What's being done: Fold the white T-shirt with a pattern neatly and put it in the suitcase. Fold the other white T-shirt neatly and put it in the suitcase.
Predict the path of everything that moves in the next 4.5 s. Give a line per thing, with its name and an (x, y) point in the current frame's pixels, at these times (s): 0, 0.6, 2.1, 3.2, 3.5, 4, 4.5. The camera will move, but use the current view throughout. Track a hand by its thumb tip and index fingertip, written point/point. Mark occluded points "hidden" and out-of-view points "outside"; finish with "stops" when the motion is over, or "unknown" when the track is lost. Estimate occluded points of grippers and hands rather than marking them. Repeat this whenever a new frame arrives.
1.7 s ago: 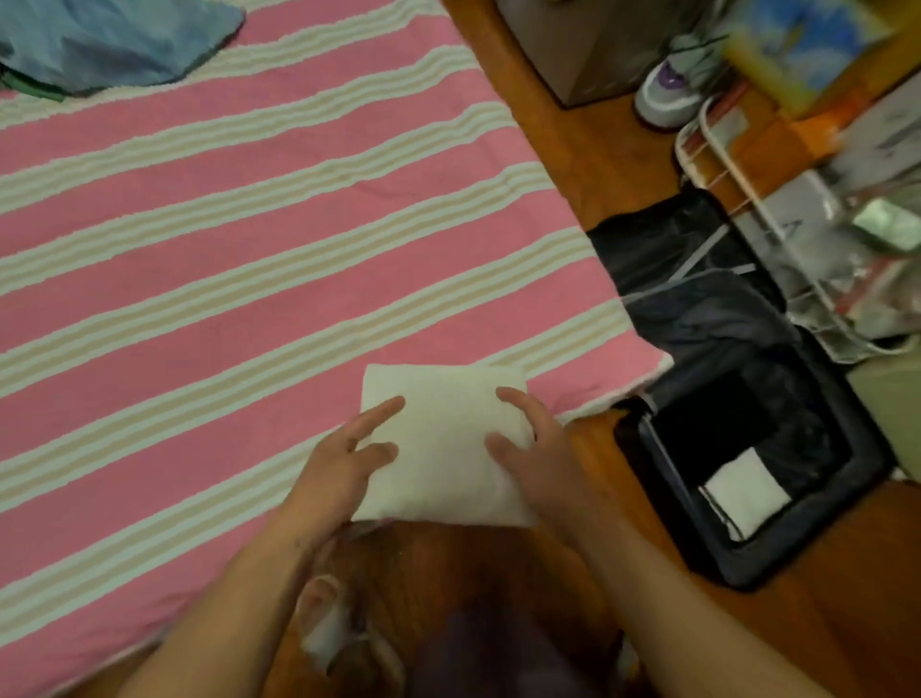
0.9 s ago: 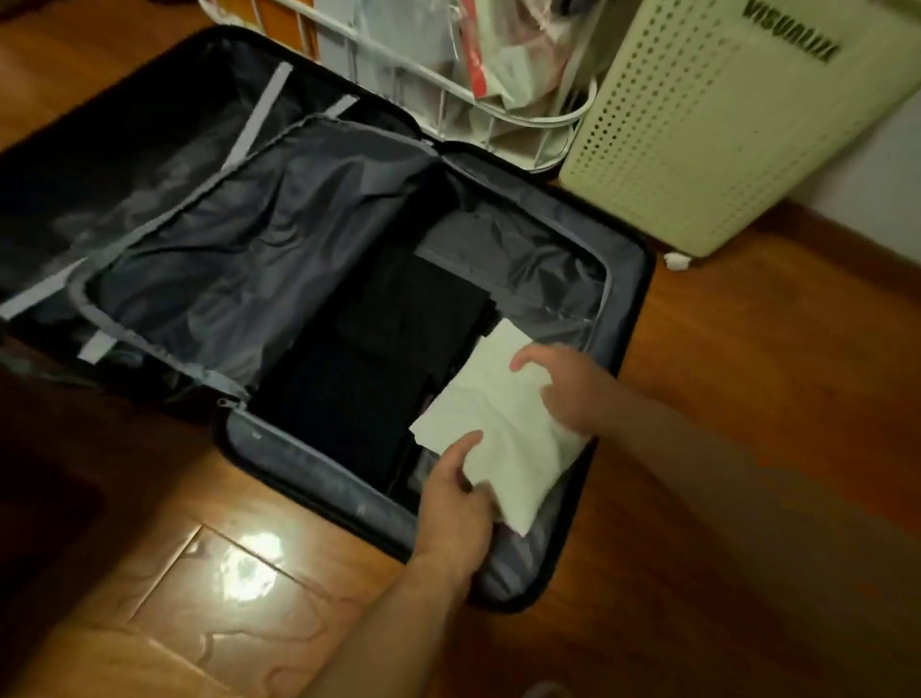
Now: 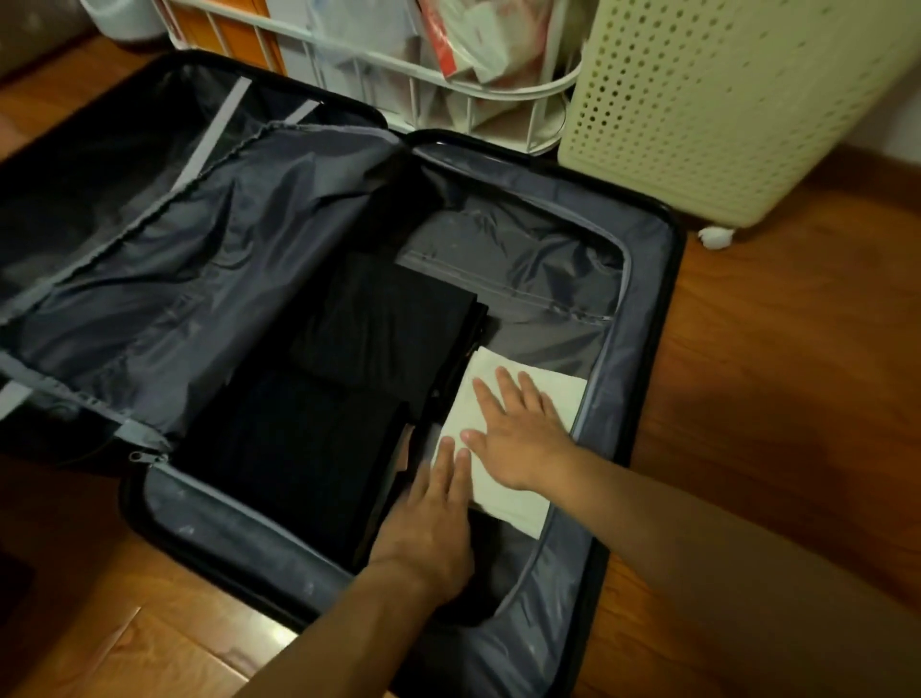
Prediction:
left hand: (456, 527)/(457, 443) outside unknown
right hand: (466, 426)/(477, 376) outside unknown

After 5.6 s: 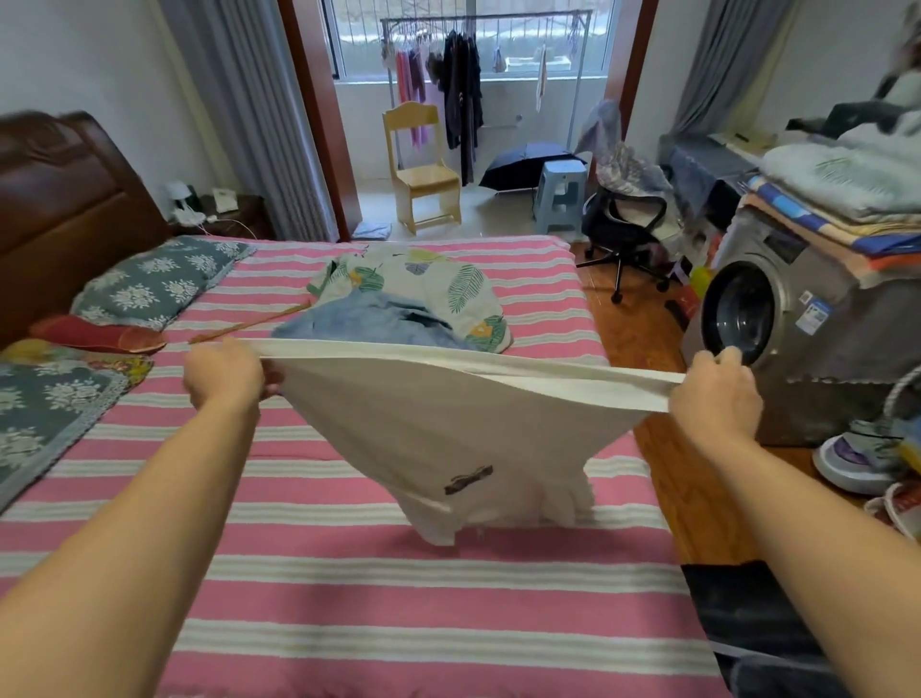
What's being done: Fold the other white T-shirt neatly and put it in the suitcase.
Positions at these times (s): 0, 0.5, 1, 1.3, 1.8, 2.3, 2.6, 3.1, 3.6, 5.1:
white T-shirt with chest print: (468, 429) (458, 469) (500, 522) (505, 537) (508, 540) (484, 455) (444, 472) (454, 576) (445, 639) (485, 408)
left hand: (229, 347)/(245, 349) (325, 441)/(326, 441) (500, 411)/(523, 400) (509, 410)/(514, 397) (499, 392)/(495, 403) (270, 312)/(279, 310) (230, 421)/(234, 416) (265, 651)/(277, 635) outside (320, 475)/(331, 465)
right hand: (693, 385)/(701, 377) (619, 402)/(597, 380) (521, 400)/(529, 383) (509, 405)/(504, 394) (513, 408)/(512, 399) (634, 448)/(615, 445) (622, 447)/(624, 443) (632, 593)/(639, 593) outside (654, 479)/(660, 475)

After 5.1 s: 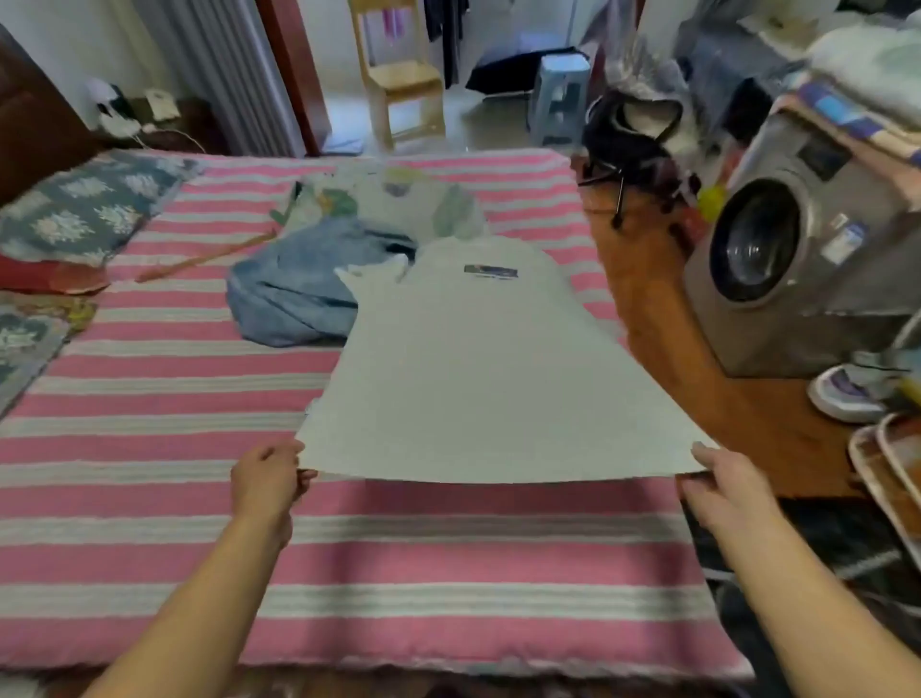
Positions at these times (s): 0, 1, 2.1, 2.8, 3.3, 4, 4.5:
white T-shirt with chest print: (486, 371) (483, 504) (538, 447) (516, 471) (505, 496) (458, 500) (452, 495)
left hand: (290, 457)/(302, 446) (362, 653)/(361, 654) (546, 412)/(557, 386) (534, 424)/(533, 425) (532, 403)/(534, 367) (447, 425)/(437, 388) (376, 602)/(350, 615)
right hand: (683, 450)/(687, 442) (621, 628)/(630, 633) (643, 425)/(646, 428) (617, 498)/(623, 500) (590, 609)/(593, 612) (461, 654)/(469, 648) (533, 628)/(537, 636)

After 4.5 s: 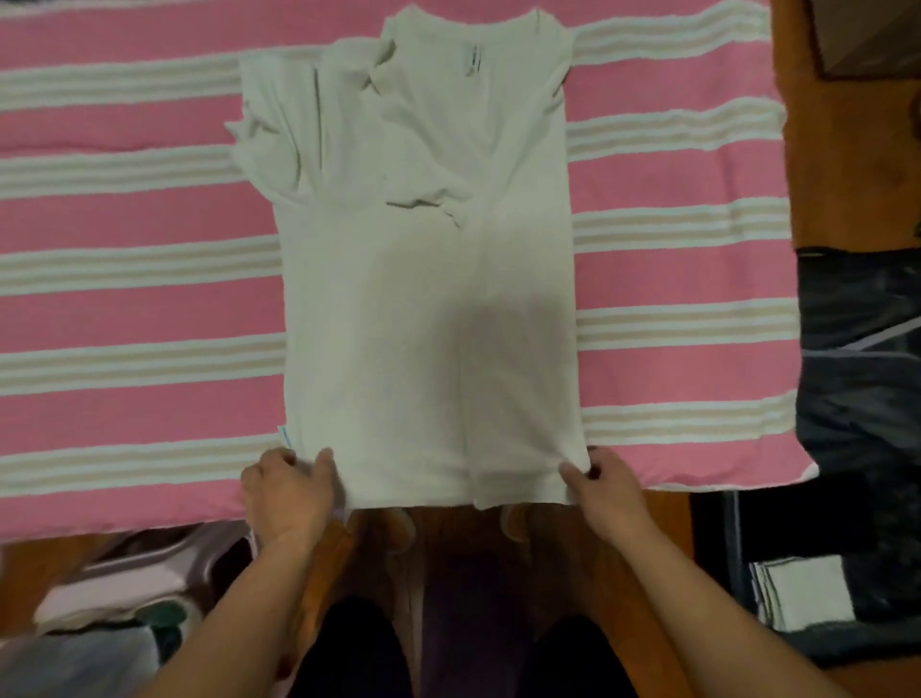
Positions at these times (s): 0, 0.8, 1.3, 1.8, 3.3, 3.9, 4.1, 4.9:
white T-shirt with chest print: (429, 288) (427, 316) (410, 312) (418, 300) (442, 267) (427, 271) (435, 252) (460, 227)
left hand: (328, 451)/(295, 466) (263, 179)/(223, 185) (231, 305)/(232, 318) (170, 205)/(159, 198) (377, 150)/(375, 134) (365, 168)/(372, 161) (387, 126)/(393, 118) (527, 106)/(517, 94)
right hand: (559, 459)/(563, 467) (428, 263)/(421, 228) (390, 285)/(390, 221) (397, 283)/(389, 220) (441, 226)/(446, 209) (422, 291)/(425, 275) (446, 230)/(444, 233) (569, 230)/(568, 239)

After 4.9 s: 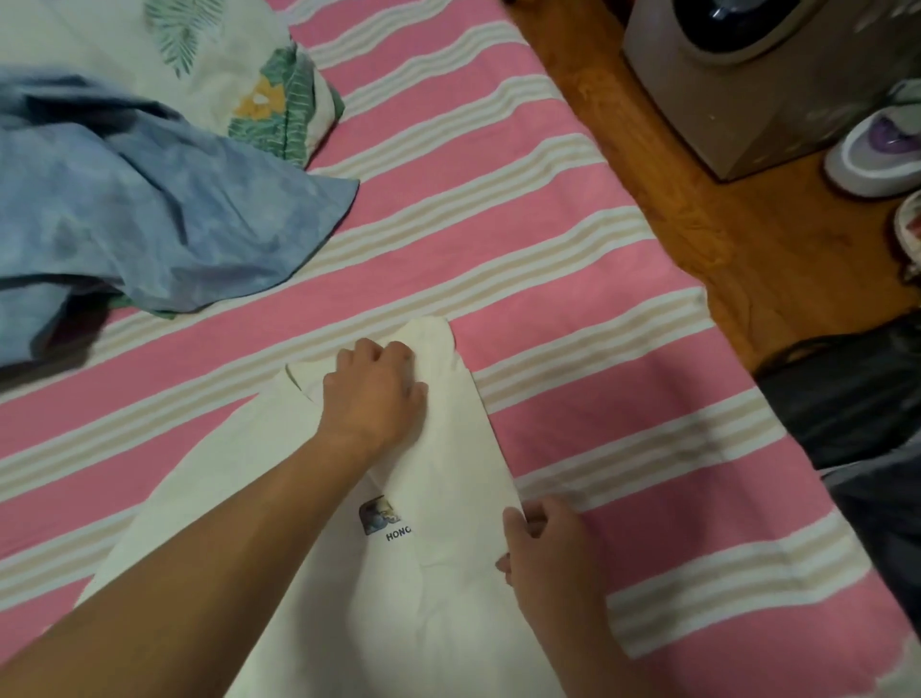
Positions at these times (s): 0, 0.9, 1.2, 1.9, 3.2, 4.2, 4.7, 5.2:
white T-shirt with chest print: (374, 561) (354, 582) (356, 599) (383, 652) outside (259, 689) outside outside
left hand: (420, 380)/(409, 365) (330, 413)/(328, 403) (339, 425)/(323, 404) outside outside outside outside outside
right hand: (513, 508)/(514, 523) (430, 325)/(436, 326) (423, 332)/(424, 303) (295, 635)/(273, 564) (45, 605)/(45, 614) (71, 671)/(86, 629) (250, 524)/(230, 541) (328, 404)/(322, 362)

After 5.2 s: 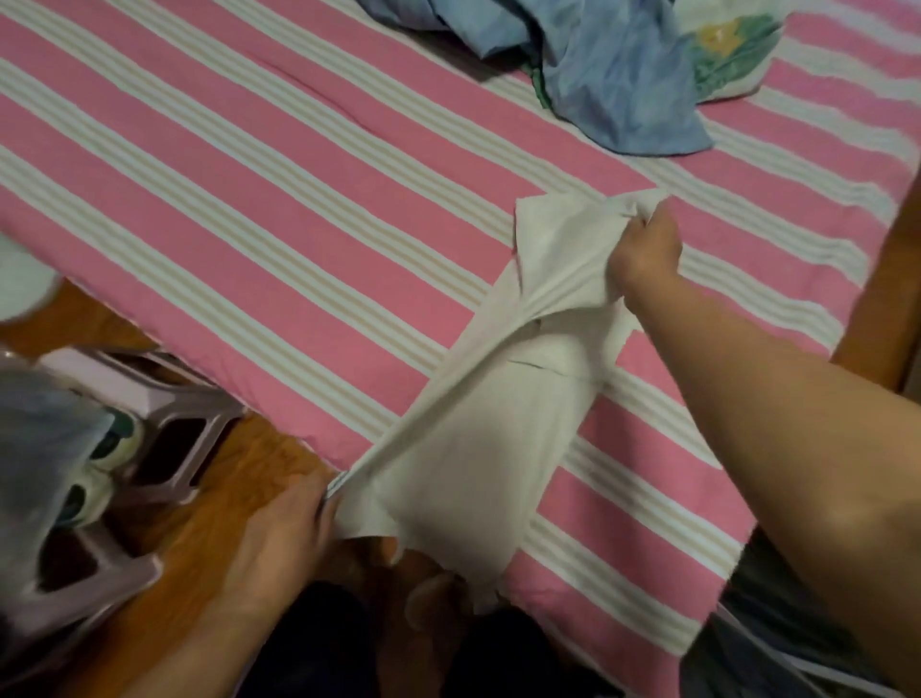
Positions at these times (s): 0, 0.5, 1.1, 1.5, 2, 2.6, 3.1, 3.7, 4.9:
white T-shirt with chest print: (497, 389) (529, 371) (536, 375) (541, 372) (535, 385) (554, 362) (547, 361) (548, 362) (528, 415)
left hand: (331, 493)/(324, 511) (454, 568)/(461, 550) (491, 648)/(490, 628) (414, 514)/(391, 502) (390, 527)/(393, 526) (435, 419)/(438, 417) (447, 430)/(434, 430) (465, 388)/(447, 396) (547, 279)/(537, 280)
right hand: (642, 223)/(646, 207) (646, 321)/(654, 320) (677, 356)/(689, 346) (517, 549)/(530, 538) (479, 584)/(479, 602) (578, 507)/(572, 504) (531, 461)/(548, 460) (547, 447)/(564, 447) (671, 424)/(664, 436)

